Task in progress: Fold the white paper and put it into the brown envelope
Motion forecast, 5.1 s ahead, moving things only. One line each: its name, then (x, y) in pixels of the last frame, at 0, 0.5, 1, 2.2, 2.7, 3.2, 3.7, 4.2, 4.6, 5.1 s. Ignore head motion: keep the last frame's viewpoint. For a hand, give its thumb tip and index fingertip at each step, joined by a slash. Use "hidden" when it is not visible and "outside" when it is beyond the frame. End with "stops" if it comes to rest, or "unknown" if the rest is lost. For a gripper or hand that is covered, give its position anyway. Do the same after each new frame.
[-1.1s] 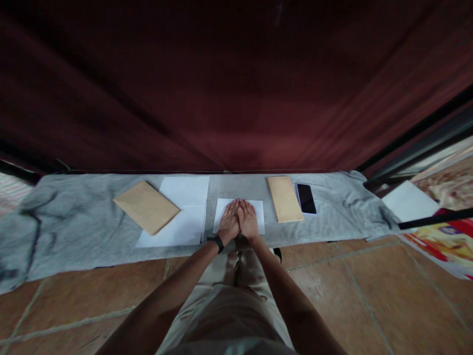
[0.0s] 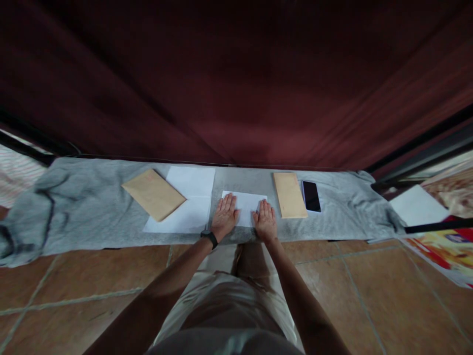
left hand: (237, 211)/(235, 198) (238, 212)/(238, 199) (237, 213)/(239, 200) (250, 211)/(249, 198) (242, 208)/(239, 195) (238, 209)/(234, 195) (238, 209)/(234, 196) (237, 209)/(234, 196) (245, 212)/(245, 199) (253, 209)/(253, 197)
right hand: (254, 213)/(261, 202) (241, 212)/(240, 202) (250, 213)/(252, 201) (257, 217)/(261, 205) (257, 217)/(260, 205) (253, 216)/(256, 204) (245, 221)/(246, 210) (252, 226)/(255, 213) (254, 227)/(257, 214) unknown

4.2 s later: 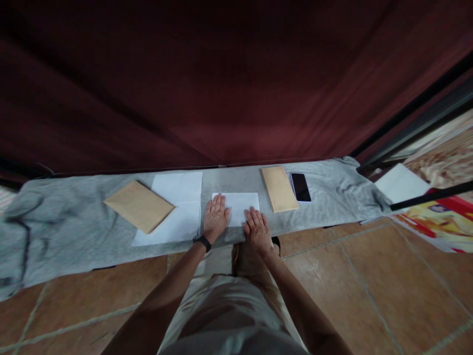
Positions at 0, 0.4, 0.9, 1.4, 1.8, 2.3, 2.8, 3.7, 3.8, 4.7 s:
left hand: (228, 210)/(224, 198) (236, 212)/(235, 199) (245, 208)/(244, 196) (245, 214)/(248, 203) (240, 207)/(241, 196) (229, 208)/(227, 196) (218, 218)/(214, 205) (227, 225)/(221, 218) (230, 228)/(224, 221) (222, 228)/(217, 229)

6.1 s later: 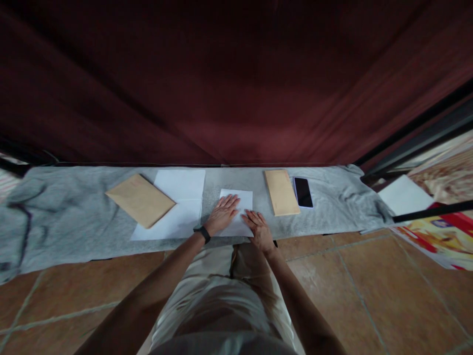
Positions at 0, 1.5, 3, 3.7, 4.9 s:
left hand: (237, 211)/(240, 201) (226, 216)/(227, 203) (214, 235)/(229, 225) (213, 240)/(230, 224) (206, 217)/(221, 213)
right hand: (247, 234)/(242, 217) (247, 234)/(242, 217) (255, 235)/(245, 225) (228, 216)/(224, 205) (253, 200)/(252, 194)

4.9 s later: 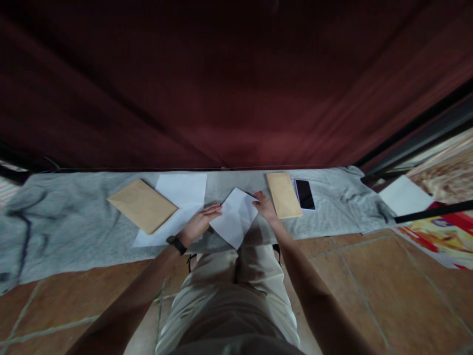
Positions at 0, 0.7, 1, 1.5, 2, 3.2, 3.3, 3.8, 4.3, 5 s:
left hand: (208, 221)/(224, 217) (238, 231)/(242, 220) (234, 229)/(240, 221) (237, 215)/(237, 202) (235, 211)/(234, 198) (236, 218)/(235, 205) (234, 217)/(232, 204) (233, 218)/(230, 204) (233, 218)/(230, 204) (229, 222)/(227, 209)
right hand: (255, 203)/(253, 197) (261, 215)/(264, 204) (261, 217)/(261, 206) (240, 210)/(239, 201) (240, 208)/(241, 198) (247, 210)/(252, 199) (247, 210)/(252, 199) (252, 215)/(260, 204) (246, 225)/(248, 212) (251, 229)/(258, 214)

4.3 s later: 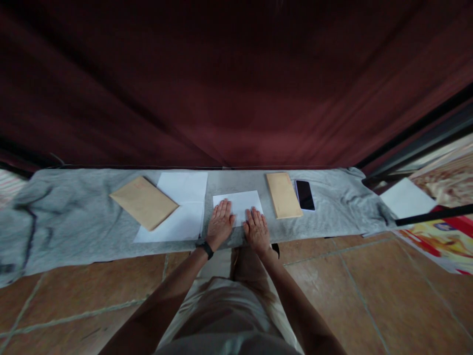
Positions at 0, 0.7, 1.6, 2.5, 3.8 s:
left hand: (233, 217)/(230, 203) (229, 221)/(227, 208) (235, 219)/(237, 207) (232, 208)/(233, 197) (226, 195)/(224, 196)
right hand: (245, 224)/(248, 211) (251, 228)/(257, 213) (251, 228)/(258, 214) (243, 232)/(243, 218) (244, 230)/(242, 214)

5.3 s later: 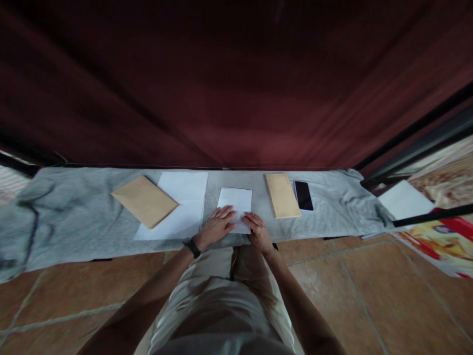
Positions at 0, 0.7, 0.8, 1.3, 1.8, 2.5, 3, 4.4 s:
left hand: (234, 225)/(237, 215) (217, 230)/(229, 224) (214, 232)/(229, 223) (213, 231)/(225, 217) (213, 227)/(223, 217) (213, 228)/(224, 218) (218, 213)/(220, 210) (221, 213)/(225, 206)
right hand: (252, 230)/(241, 217) (254, 225)/(244, 221) (254, 226)/(245, 221) (254, 224)/(245, 217) (254, 223)/(247, 217) (253, 220)/(247, 218) (252, 213)/(249, 214) (229, 207)/(227, 198)

